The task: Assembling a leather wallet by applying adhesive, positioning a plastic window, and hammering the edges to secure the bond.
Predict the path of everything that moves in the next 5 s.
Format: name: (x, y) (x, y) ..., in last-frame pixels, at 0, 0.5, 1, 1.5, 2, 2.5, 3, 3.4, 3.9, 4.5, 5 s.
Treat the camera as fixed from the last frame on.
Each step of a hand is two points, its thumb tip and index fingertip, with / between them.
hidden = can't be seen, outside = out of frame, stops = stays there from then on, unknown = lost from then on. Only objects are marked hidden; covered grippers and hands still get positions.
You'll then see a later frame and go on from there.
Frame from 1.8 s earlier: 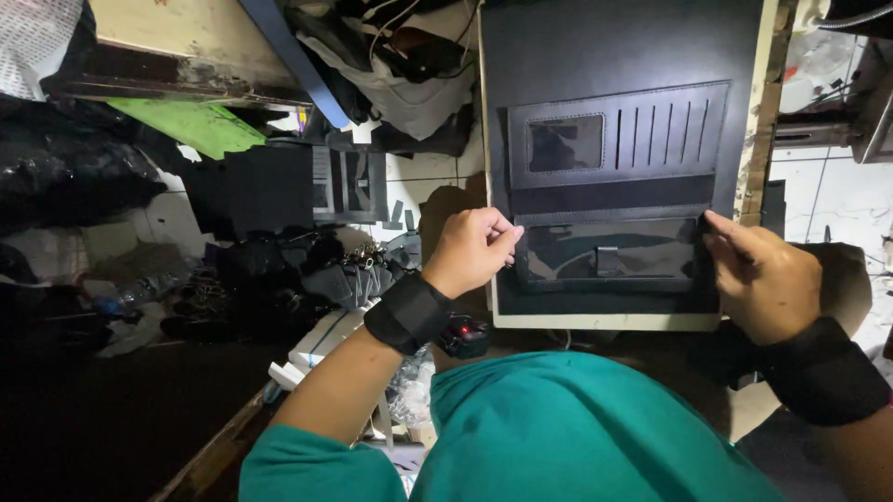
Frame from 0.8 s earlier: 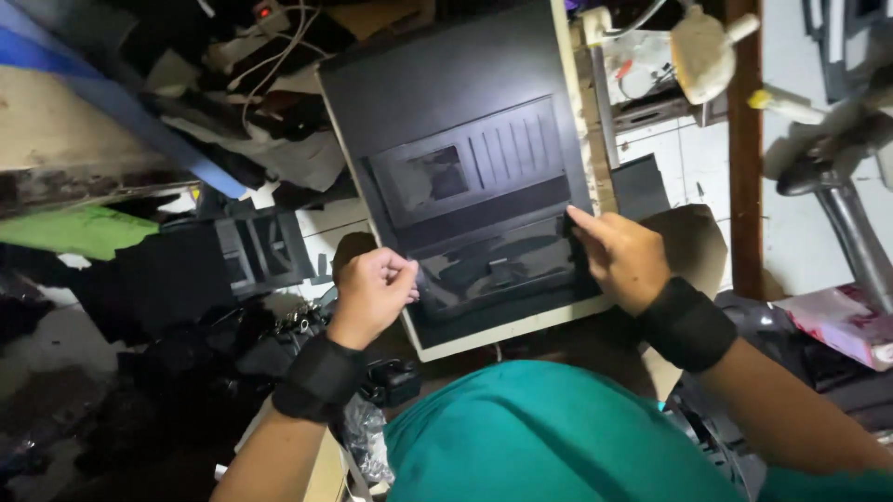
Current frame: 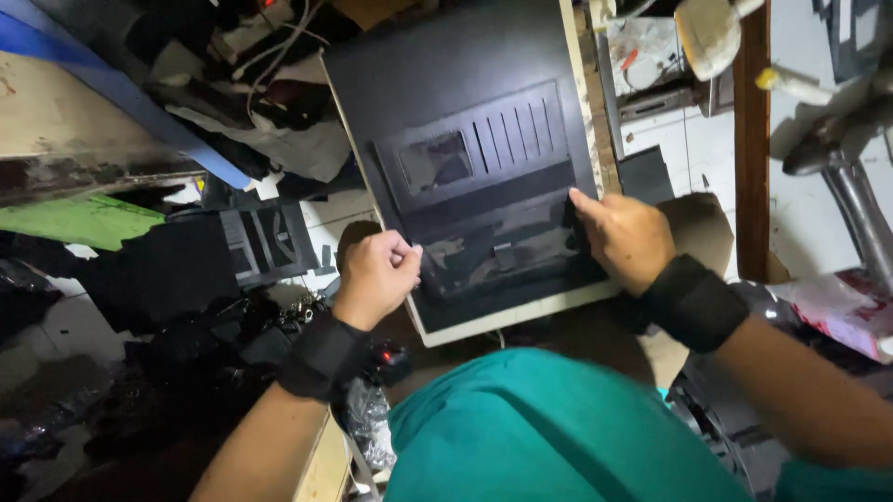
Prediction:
hammer with black handle: (847, 181) (847, 181) (847, 181) (847, 181) (847, 181) (847, 181) (807, 148) (650, 219) (593, 201) (601, 252) (563, 255)
left hand: (415, 253)/(414, 260) (421, 255)/(422, 246) (444, 292)/(419, 233) (443, 290)/(417, 230) (449, 301)/(471, 273) (465, 291)/(481, 266) (503, 239)/(539, 214) (516, 227)/(546, 205) (524, 226)/(545, 208) (526, 213)/(548, 199) (458, 229)/(483, 201)
right hand: (589, 217)/(571, 199) (587, 233)/(575, 204) (586, 237)/(579, 187) (577, 234)/(572, 179) (551, 277)/(533, 255) (748, 225)/(759, 210) (802, 186)/(847, 160) (653, 247)/(661, 208) (608, 233)/(604, 192) (636, 280)/(611, 237) (600, 286)/(570, 244)

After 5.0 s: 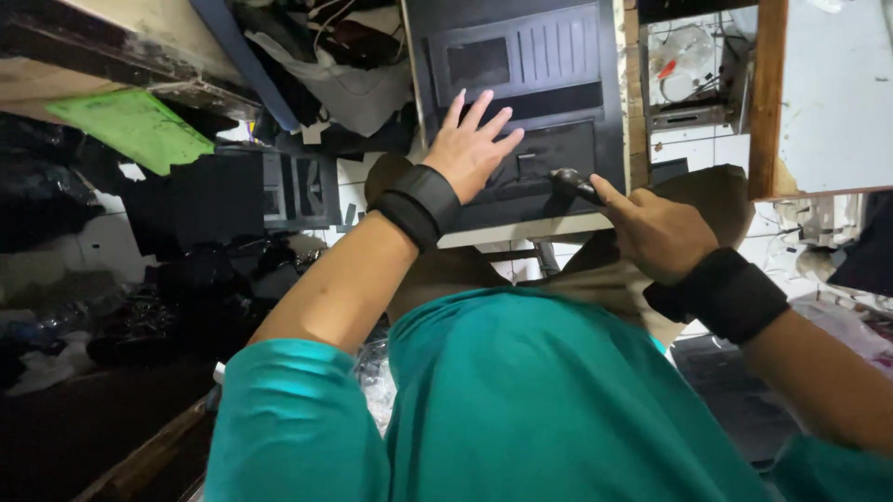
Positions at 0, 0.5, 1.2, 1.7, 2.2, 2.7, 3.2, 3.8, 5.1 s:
black leather wallet panel with card slots: (516, 86) (516, 86) (516, 86) (516, 86) (516, 86) (516, 86) (516, 86) (516, 86) (331, 146)
hammer with black handle: (586, 190) (535, 201) (496, 203) (468, 148) (480, 178) (484, 206) (739, 98) (821, 77) hidden
left hand: (493, 157)/(521, 133) (478, 191)/(510, 127) (448, 188)/(442, 163) (454, 227)/(458, 190) (432, 196)/(427, 205) (433, 182)/(425, 186) (477, 211)/(470, 192) (496, 212)/(498, 198) (323, 142)/(329, 156)
right hand: (616, 226)/(595, 181) (574, 223)/(541, 190) (518, 218)/(494, 191) (489, 163)/(468, 133) (503, 189)/(484, 161) (509, 219)/(483, 193) (772, 144)/(773, 88) (771, 131)/(805, 85) (525, 36)/outside

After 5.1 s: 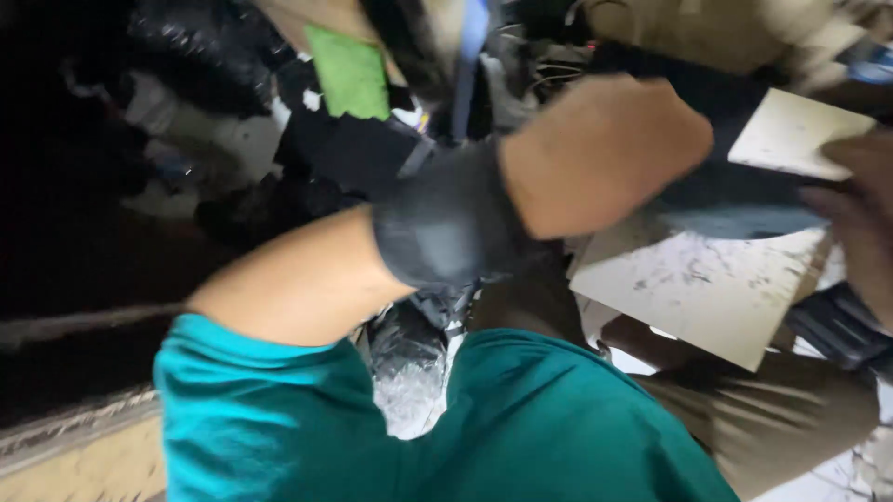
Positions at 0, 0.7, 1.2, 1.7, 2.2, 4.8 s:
black leather wallet panel with card slots: (712, 174) (365, 179) (359, 156) (488, 181) stops
left hand: (652, 162)/(652, 174) (288, 133)/(277, 136) (343, 182)/(346, 186) (560, 229)/(572, 201) (738, 317)/(774, 300) unknown
right hand: (812, 192)/(825, 155) (674, 274)/(678, 248) (671, 261)/(674, 239) (698, 286)/(703, 266) outside outside

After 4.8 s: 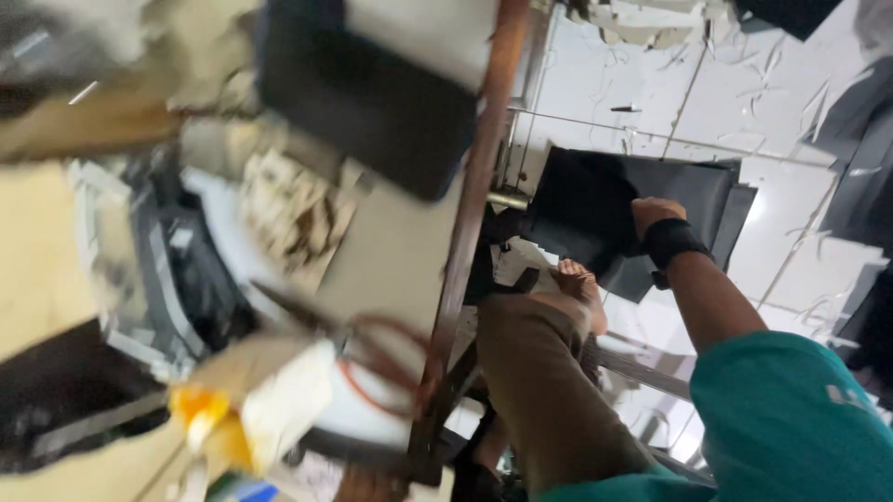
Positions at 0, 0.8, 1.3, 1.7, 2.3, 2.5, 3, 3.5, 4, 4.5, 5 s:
black leather wallet panel with card slots and fabric lining: (621, 216) (660, 493) hidden outside outside outside (15, 463) (59, 453) outside outside outside
scissors with orange handles: (342, 335) (342, 335) (342, 335) (342, 335) (342, 335) (342, 335) (342, 335) (342, 335) (342, 335) (342, 335) (465, 227)
right hand: (639, 216)/(635, 217) (791, 462)/(725, 429) unknown

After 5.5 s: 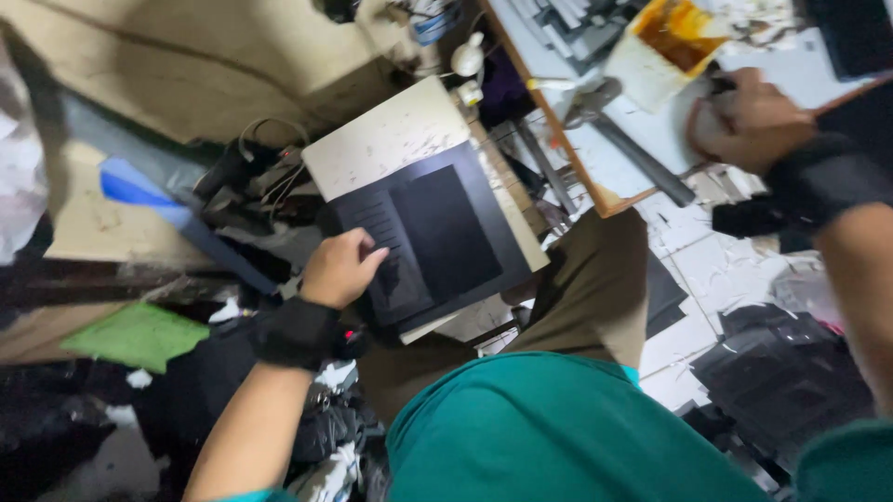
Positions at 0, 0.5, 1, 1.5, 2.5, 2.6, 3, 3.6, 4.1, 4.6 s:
scissors with orange handles: (714, 98) (590, 151) (455, 210) (451, 207) (476, 262) (480, 272) (480, 300) (466, 308) stops
left hand: (385, 253)/(370, 253) (406, 199)/(406, 181) (403, 187)/(415, 193) (404, 191)/(415, 197) (425, 274)/(422, 266) (427, 289)/(424, 279) (436, 309)/(429, 299) (438, 309)/(433, 287) (459, 313)/(431, 301) (443, 305)/(434, 304)
right hand: (695, 117)/(712, 101) (700, 187)/(713, 151) (486, 240)/(492, 214) (488, 241)/(479, 212) (530, 283)/(510, 250) (540, 291)/(516, 258) (532, 307)/(515, 284) (519, 315)/(495, 292) (518, 318)/(495, 292) (513, 309)/(493, 290)

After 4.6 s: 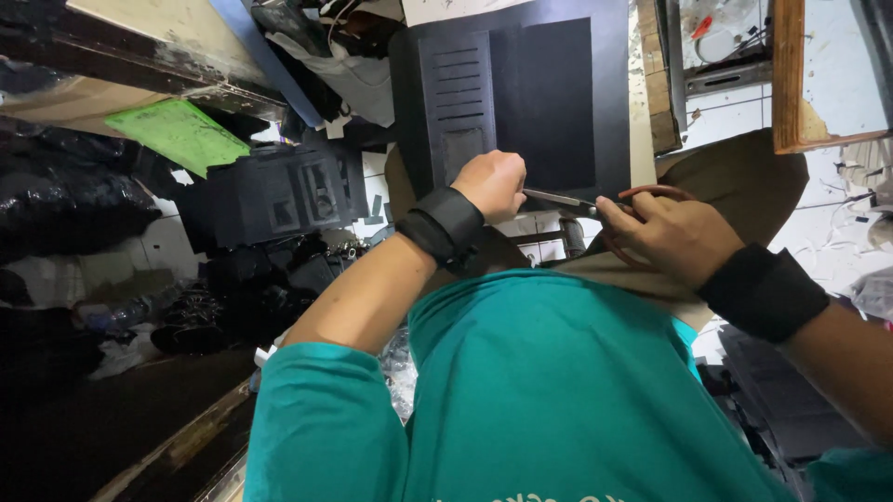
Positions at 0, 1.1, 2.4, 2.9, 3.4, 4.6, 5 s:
scissors with orange handles: (592, 208) outside hidden hidden hidden outside outside
left hand: (523, 197)/(513, 192) (505, 106)/(493, 96) (467, 120)/(451, 113) (473, 126)/(447, 97) (522, 166)/(519, 147) (542, 150)/(600, 125) (558, 134)/(589, 130)
right hand: (613, 231)/(600, 201) outside outside outside unknown

